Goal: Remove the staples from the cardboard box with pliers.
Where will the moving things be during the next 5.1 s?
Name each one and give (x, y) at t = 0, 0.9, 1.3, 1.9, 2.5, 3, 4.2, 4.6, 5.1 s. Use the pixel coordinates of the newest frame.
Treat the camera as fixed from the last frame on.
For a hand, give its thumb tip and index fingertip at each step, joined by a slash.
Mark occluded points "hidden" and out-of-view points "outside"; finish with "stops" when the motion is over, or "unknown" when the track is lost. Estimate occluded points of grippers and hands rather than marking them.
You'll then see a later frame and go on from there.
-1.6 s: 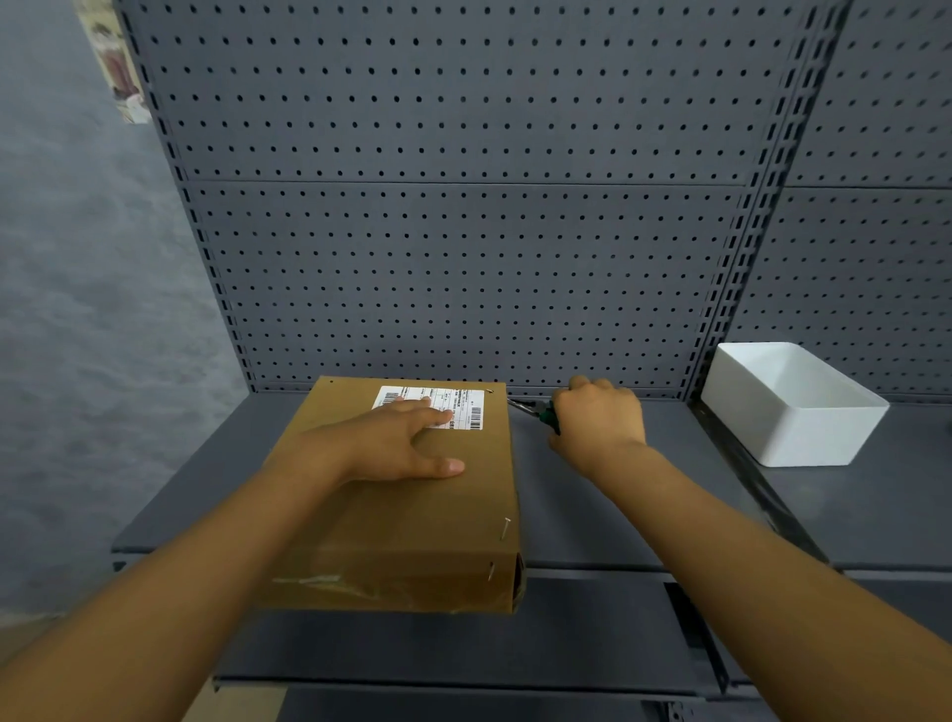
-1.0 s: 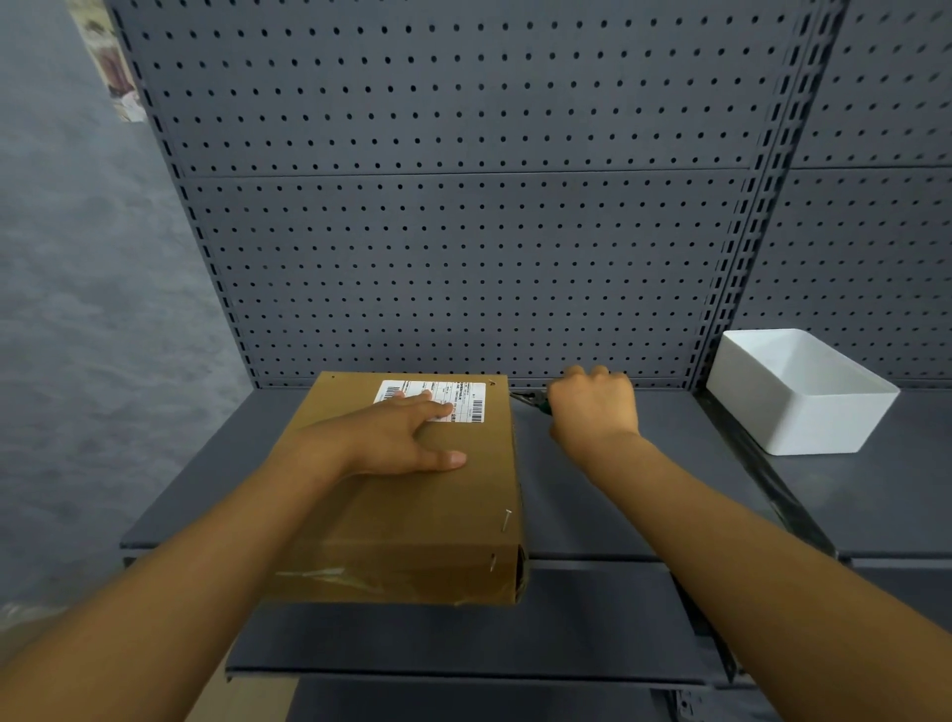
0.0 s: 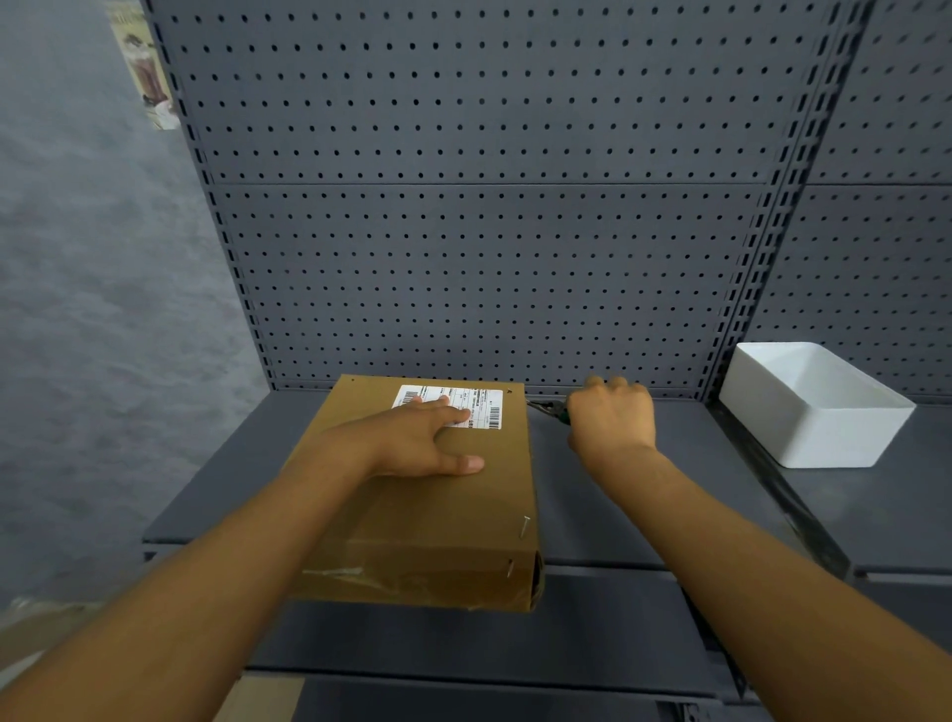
brown cardboard box with white label: (419, 490) (420, 492) (422, 492) (421, 494) (422, 494) (421, 491) (435, 464) stops
green-handled needle-nose pliers: (559, 411) (568, 414) (570, 415) (574, 419) (606, 430) (607, 423) (914, 378) (921, 401) (836, 393)
thin metal staple pin: hidden (533, 406) (534, 405) (538, 410) (561, 414) (559, 402) (855, 347) hidden hidden
left hand: (483, 463)/(471, 407) (485, 466)/(474, 408) (484, 468)/(475, 409) (486, 471)/(476, 411) (486, 470)/(476, 411) (485, 444)/(475, 410) (775, 372)/(766, 339) (798, 394)/(787, 363) (706, 383)/(688, 349)
right hand: (596, 421)/(590, 418) (603, 429)/(599, 422) (606, 429)/(603, 423) (614, 434)/(605, 426) (639, 442)/(630, 438) (638, 437)/(634, 429) (936, 398)/(933, 390) (931, 423)/(948, 419) (839, 408)/(850, 401)

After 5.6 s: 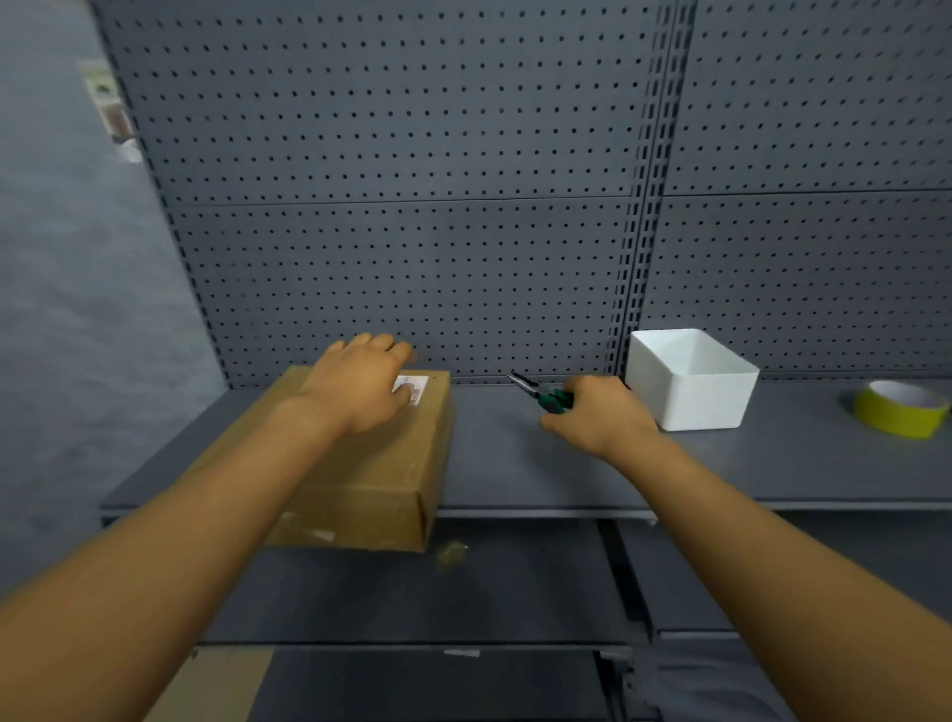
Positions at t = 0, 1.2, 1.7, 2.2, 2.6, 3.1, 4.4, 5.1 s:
brown cardboard box with white label: (354, 459) (342, 428) (343, 427) (346, 427) (349, 426) (349, 426) (305, 437) (305, 437)
green-handled needle-nose pliers: (550, 397) (472, 475) (465, 476) (444, 473) (444, 471) (454, 441) (683, 362) (743, 363)
thin metal staple pin: (385, 457) (385, 457) (385, 457) (376, 457) (378, 457) (391, 426) (652, 337) hidden
left hand: (414, 380)/(414, 350) (356, 461)/(360, 425) (370, 443)/(366, 426) (369, 444)/(367, 428) (370, 446)/(367, 428) (370, 446)/(367, 428) (589, 356)/(588, 333) (655, 364)/(650, 342)
right hand: (545, 418)/(570, 420) (464, 497)/(485, 487) (458, 500)/(472, 488) (440, 491)/(459, 497) (440, 486)/(459, 499) (449, 458)/(471, 470) (679, 377)/(708, 389) (740, 381)/(760, 384)

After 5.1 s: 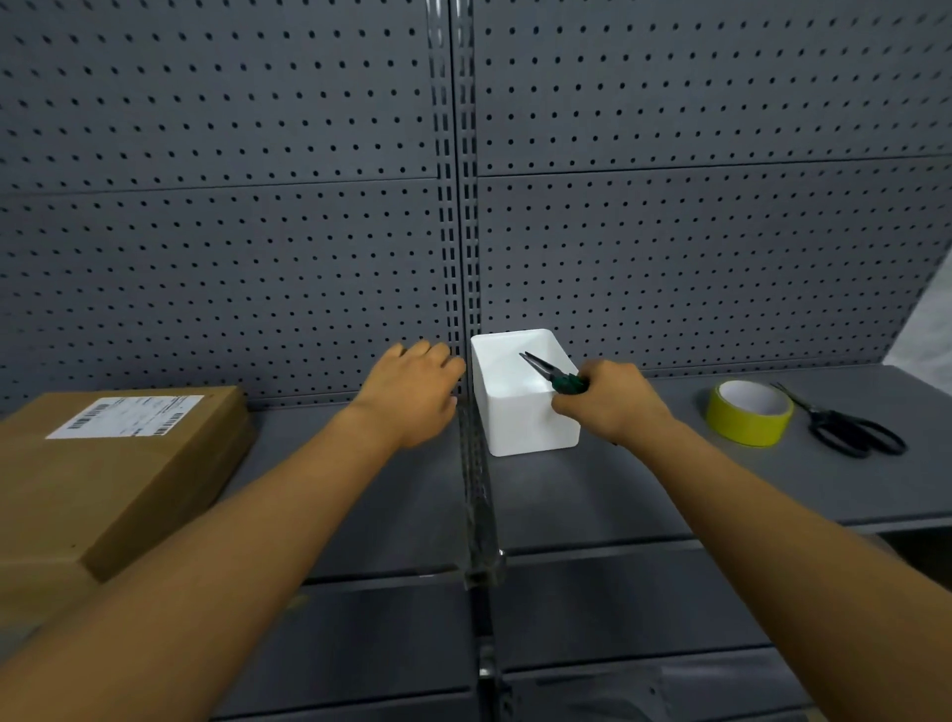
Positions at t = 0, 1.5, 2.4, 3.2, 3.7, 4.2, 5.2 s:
brown cardboard box with white label: (104, 484) (164, 473) (170, 481) (177, 479) (176, 476) (165, 470) (138, 467)
green-handled needle-nose pliers: (562, 380) (88, 479) (104, 491) (137, 442) (142, 483) (145, 451) (172, 469)
left hand: (458, 387)/(461, 358) (4, 527)/(22, 492) outside outside outside outside/(5, 471) (58, 525)/(67, 461)
right hand: (558, 401)/(581, 403) (78, 503)/(100, 503) (87, 519)/(118, 495) (117, 460)/(164, 441) (115, 506)/(161, 494) (133, 472)/(157, 480) (149, 493)/(197, 486)

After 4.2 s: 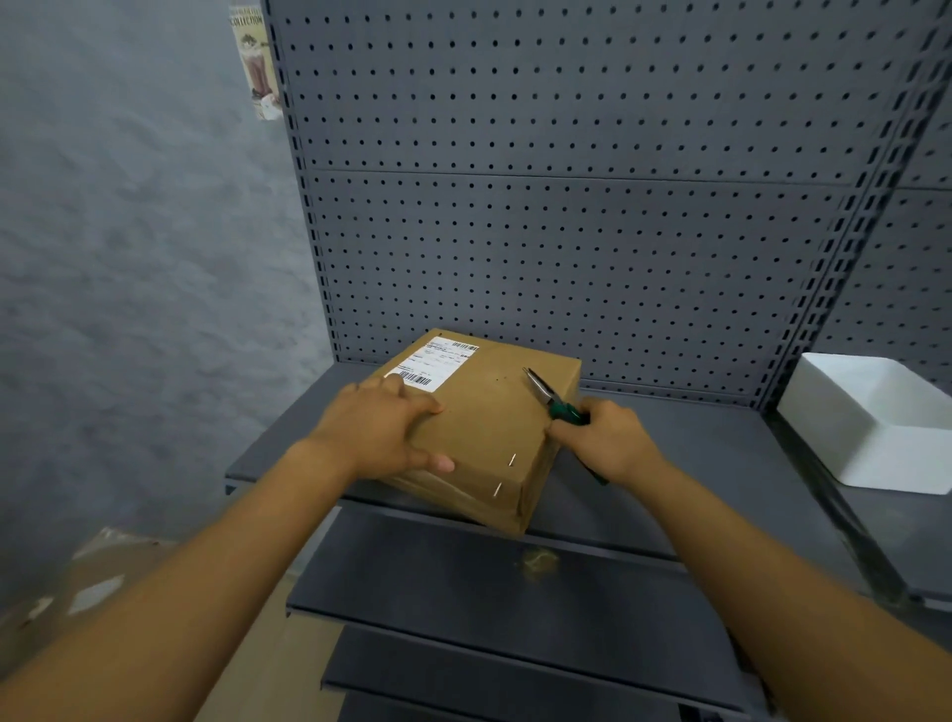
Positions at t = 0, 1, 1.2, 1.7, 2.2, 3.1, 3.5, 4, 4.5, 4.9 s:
brown cardboard box with white label: (473, 423) (464, 418) (465, 419) (472, 422) (472, 424) (472, 422) (473, 423) (479, 438) (451, 429) (451, 429)
green-handled needle-nose pliers: (561, 408) (622, 431) (642, 454) (663, 495) (653, 500) (654, 519) (691, 544) (702, 476) (806, 435) (940, 416)
thin metal staple pin: (512, 462) (512, 462) (512, 462) (512, 462) (663, 529) (657, 523) (710, 555) (713, 455) (862, 383) outside
left hand: (456, 467)/(444, 401) (523, 457)/(492, 403) (526, 457)/(493, 406) (547, 462)/(503, 420) (549, 464)/(503, 419) (549, 464)/(504, 419) (549, 464)/(504, 418) (545, 450)/(505, 432) (684, 396)/(663, 379) (783, 404)/(761, 382)
right hand: (549, 424)/(570, 436) (609, 448)/(635, 450) (634, 475)/(661, 470) (655, 516)/(679, 505) (644, 516)/(686, 531) (651, 536)/(682, 555) (685, 560)/(729, 584) (692, 488)/(721, 513) (795, 447)/(816, 472) (933, 428)/outside

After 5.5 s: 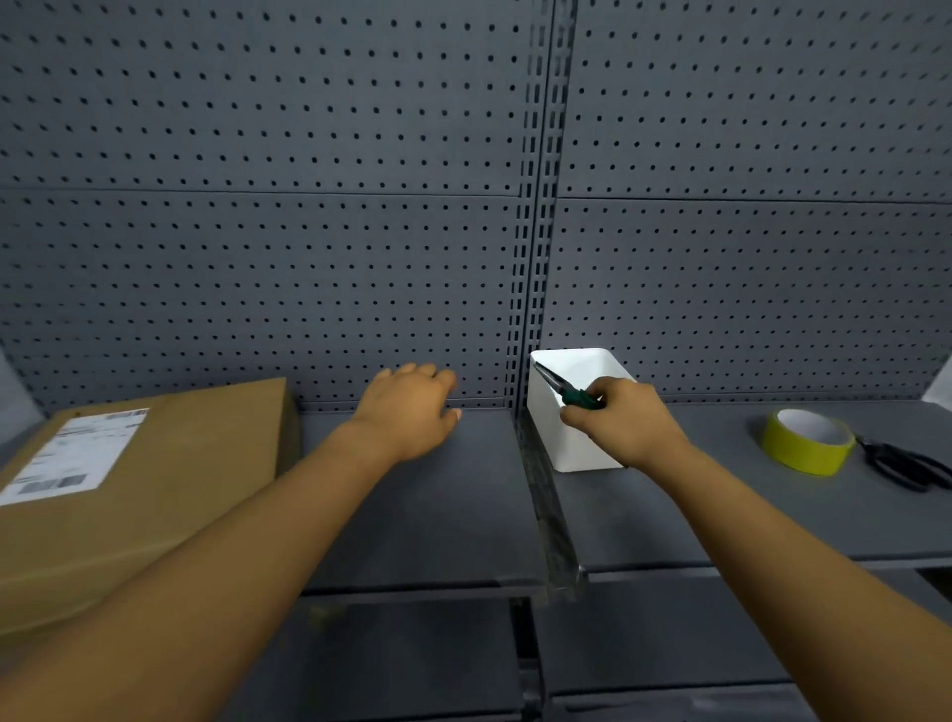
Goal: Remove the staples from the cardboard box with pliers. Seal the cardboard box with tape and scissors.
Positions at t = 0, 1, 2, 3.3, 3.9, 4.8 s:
brown cardboard box with white label: (134, 491) (162, 502) (107, 488) (330, 454) stops
green-handled needle-nose pliers: (574, 395) (282, 456) (235, 460) (873, 478) outside outside
left hand: (460, 403)/(450, 380) (29, 474)/(38, 496) (5, 445)/(7, 427) (776, 456)/(763, 413) (919, 392)/(906, 366) (931, 426)/(900, 402)
right hand: (567, 408)/(587, 419) (227, 482)/(268, 474) (177, 475)/(219, 471) (893, 506)/(917, 513) outside outside

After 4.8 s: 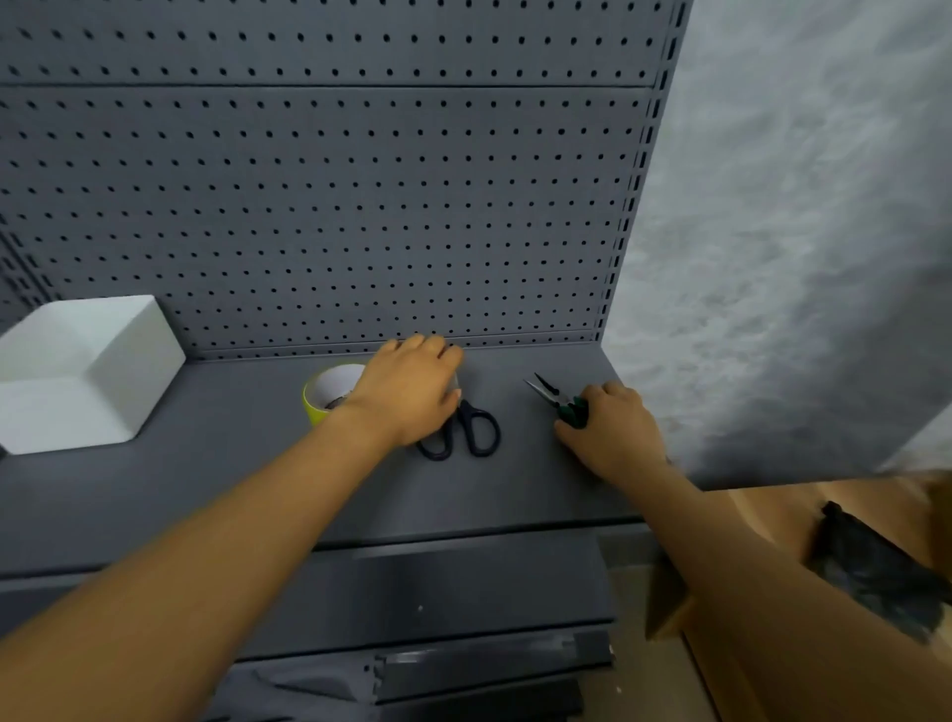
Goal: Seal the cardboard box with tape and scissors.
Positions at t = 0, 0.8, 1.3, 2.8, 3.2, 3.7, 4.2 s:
green-handled needle-nose pliers: (570, 408) (600, 415) (600, 415) (600, 415) (600, 415) (600, 415) hidden
yellow tape roll: (333, 395) (344, 400) (351, 404) (306, 341) (213, 325) outside outside
black-handled scissors: (460, 420) (460, 420) (446, 414) (429, 341) (366, 323) (126, 374) outside
left hand: (463, 383)/(459, 352) (405, 372)/(400, 342) (346, 398)/(339, 363) (295, 355)/(306, 333) (194, 351)/(204, 319) outside outside
right hand: (557, 417)/(582, 404) (504, 383)/(514, 357) (451, 415)/(469, 410) (426, 372)/(442, 359) (363, 349)/(378, 332) (100, 406)/(129, 365) outside

